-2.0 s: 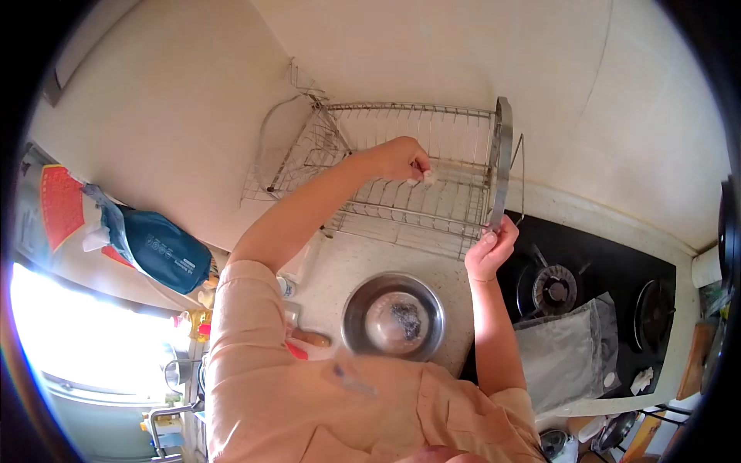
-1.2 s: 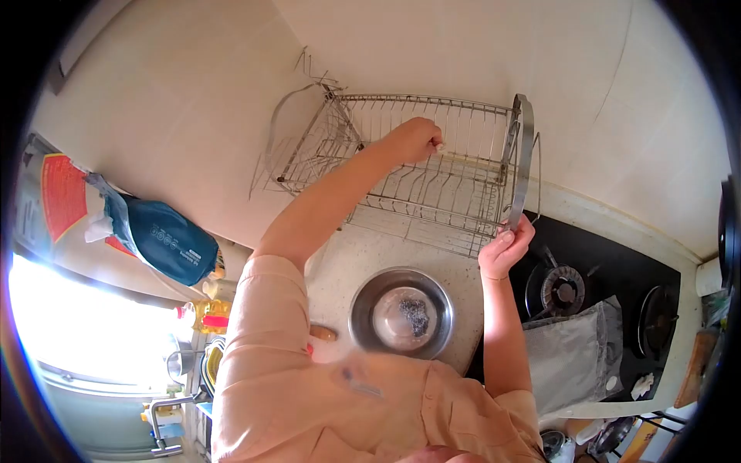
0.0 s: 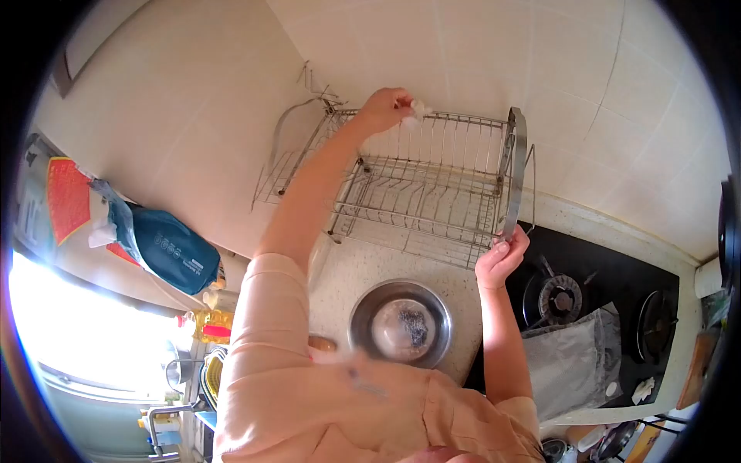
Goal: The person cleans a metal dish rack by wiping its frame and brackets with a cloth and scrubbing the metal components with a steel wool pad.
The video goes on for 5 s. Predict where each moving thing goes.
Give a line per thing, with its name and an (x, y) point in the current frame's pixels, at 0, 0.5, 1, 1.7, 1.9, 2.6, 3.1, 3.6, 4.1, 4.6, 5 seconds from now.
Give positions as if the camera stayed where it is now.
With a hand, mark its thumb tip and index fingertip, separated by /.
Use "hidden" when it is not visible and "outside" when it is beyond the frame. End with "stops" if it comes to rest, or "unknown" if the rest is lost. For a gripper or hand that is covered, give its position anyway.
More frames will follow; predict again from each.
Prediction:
small white wiping cloth: (417, 112) (413, 159) (413, 110) (399, 124) (401, 158) (387, 165) (388, 168) (389, 171) (390, 177) (479, 180) (497, 190)
left hand: (410, 119)/(409, 113) (408, 166)/(408, 160) (405, 110)/(405, 107) (394, 132)/(397, 125) (395, 161)/(397, 156) (379, 171)/(379, 166) (370, 136)/(373, 133) (380, 177)/(380, 169) (386, 179)/(388, 176) (471, 178)/(470, 172) (488, 191)/(486, 185)

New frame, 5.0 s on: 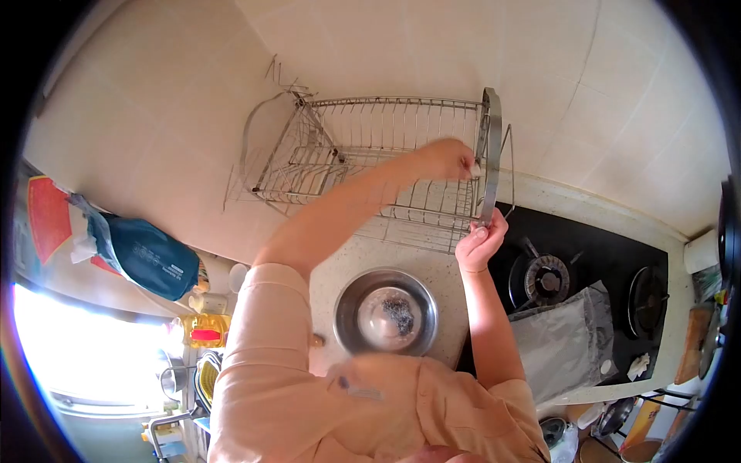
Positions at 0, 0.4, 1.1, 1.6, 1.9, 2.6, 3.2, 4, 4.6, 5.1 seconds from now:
small white wiping cloth: (475, 170) (473, 183) (462, 191) (480, 175) (471, 187) (433, 173) (410, 175) (411, 171) (382, 164) (373, 176)
left hand: (465, 171)/(463, 165) (465, 216)/(465, 207) (451, 203)/(457, 195) (467, 192)/(470, 187) (465, 221)/(476, 206) (421, 178)/(423, 173) (400, 171)/(402, 169) (401, 190)/(406, 185) (381, 164)/(380, 162) (361, 181)/(362, 177)

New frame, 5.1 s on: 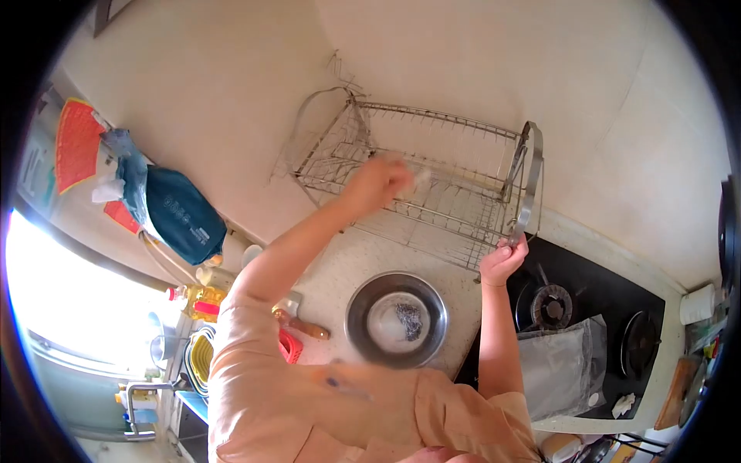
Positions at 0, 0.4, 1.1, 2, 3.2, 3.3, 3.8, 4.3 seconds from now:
small white wiping cloth: (419, 181) (391, 180) (441, 284) (447, 320) (586, 388) (591, 400) (561, 406) (581, 420)
detachable wire holder: (307, 115) (307, 115) (307, 115) (299, 89) (513, 361) (524, 356) (551, 351) (566, 373)
left hand: (408, 182)/(409, 179) (387, 171)/(386, 170) (424, 304)/(425, 283) (258, 130)/(267, 118) (458, 348)/(470, 348) (467, 345)/(479, 346) (497, 344)/(507, 343) (526, 365)/(525, 369)
right hand: (506, 247)/(518, 229) (506, 245)/(518, 228) (445, 295)/(445, 270) (441, 323)/(443, 309) (582, 382)/(593, 375) (583, 396)/(599, 394) (555, 397)/(554, 398) (577, 411)/(577, 410)

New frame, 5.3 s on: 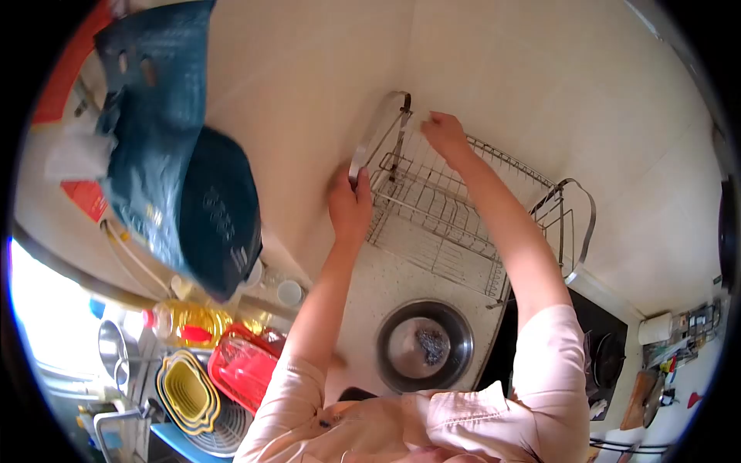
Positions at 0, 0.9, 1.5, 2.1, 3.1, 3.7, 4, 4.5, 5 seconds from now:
small white wiping cloth: (425, 123) (382, 149) (417, 98) (371, 101) (370, 108) (340, 155) (338, 162) (384, 136) (370, 103)
right hand: (422, 122)/(422, 128) (376, 157)/(377, 160) (423, 90)/(421, 93) (377, 114)/(374, 107) (373, 141)/(363, 129) (360, 160)/(352, 151) (349, 188)/(341, 177) (393, 120)/(402, 117) (367, 112)/(373, 114)

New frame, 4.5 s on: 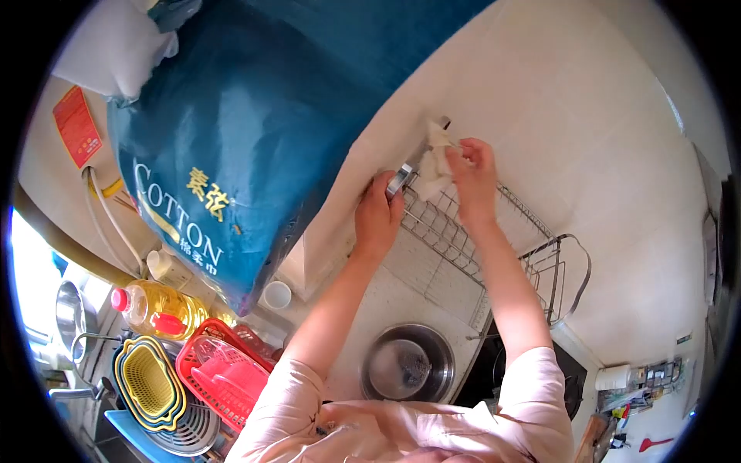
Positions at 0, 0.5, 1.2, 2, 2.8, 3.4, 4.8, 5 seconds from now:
small white wiping cloth: (434, 162) (429, 125) (422, 133) (436, 112) (442, 116) (454, 131) (436, 124) (427, 131)
left hand: (398, 194)/(391, 176) (403, 194)/(398, 176) (398, 174)/(397, 188) stops
right hand: (449, 149)/(455, 148) (425, 133)/(429, 136) (420, 140)/(419, 140) (441, 109)/(444, 111) (452, 107)/(444, 116) (468, 123)/(463, 124) (448, 111)/(448, 118) (425, 135)/(432, 138)

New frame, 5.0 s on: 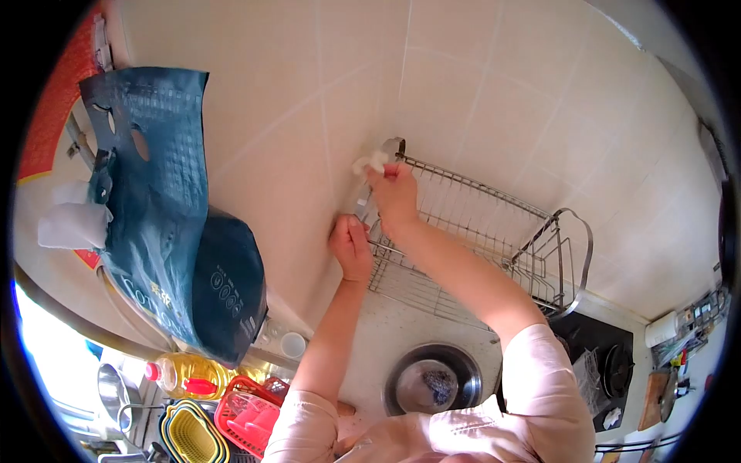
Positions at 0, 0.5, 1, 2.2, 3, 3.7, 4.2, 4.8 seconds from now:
small white wiping cloth: (370, 163) (416, 209) (375, 185) (406, 150) (397, 159) (390, 173) (380, 193) (365, 225)
left hand: (352, 216)/(360, 228) (352, 218)/(357, 210) (363, 203)/(362, 187) (363, 203)/(361, 189) (362, 203)/(362, 190) (362, 205)/(362, 189) (361, 203)/(361, 189) (357, 237)/(360, 244)
right hand: (369, 167)/(379, 167) (433, 187)/(421, 190) (378, 164)/(374, 170) (415, 160)/(411, 155) (404, 164)/(394, 159) (394, 177)/(391, 175) (389, 180)/(383, 177) (368, 231)/(360, 228)

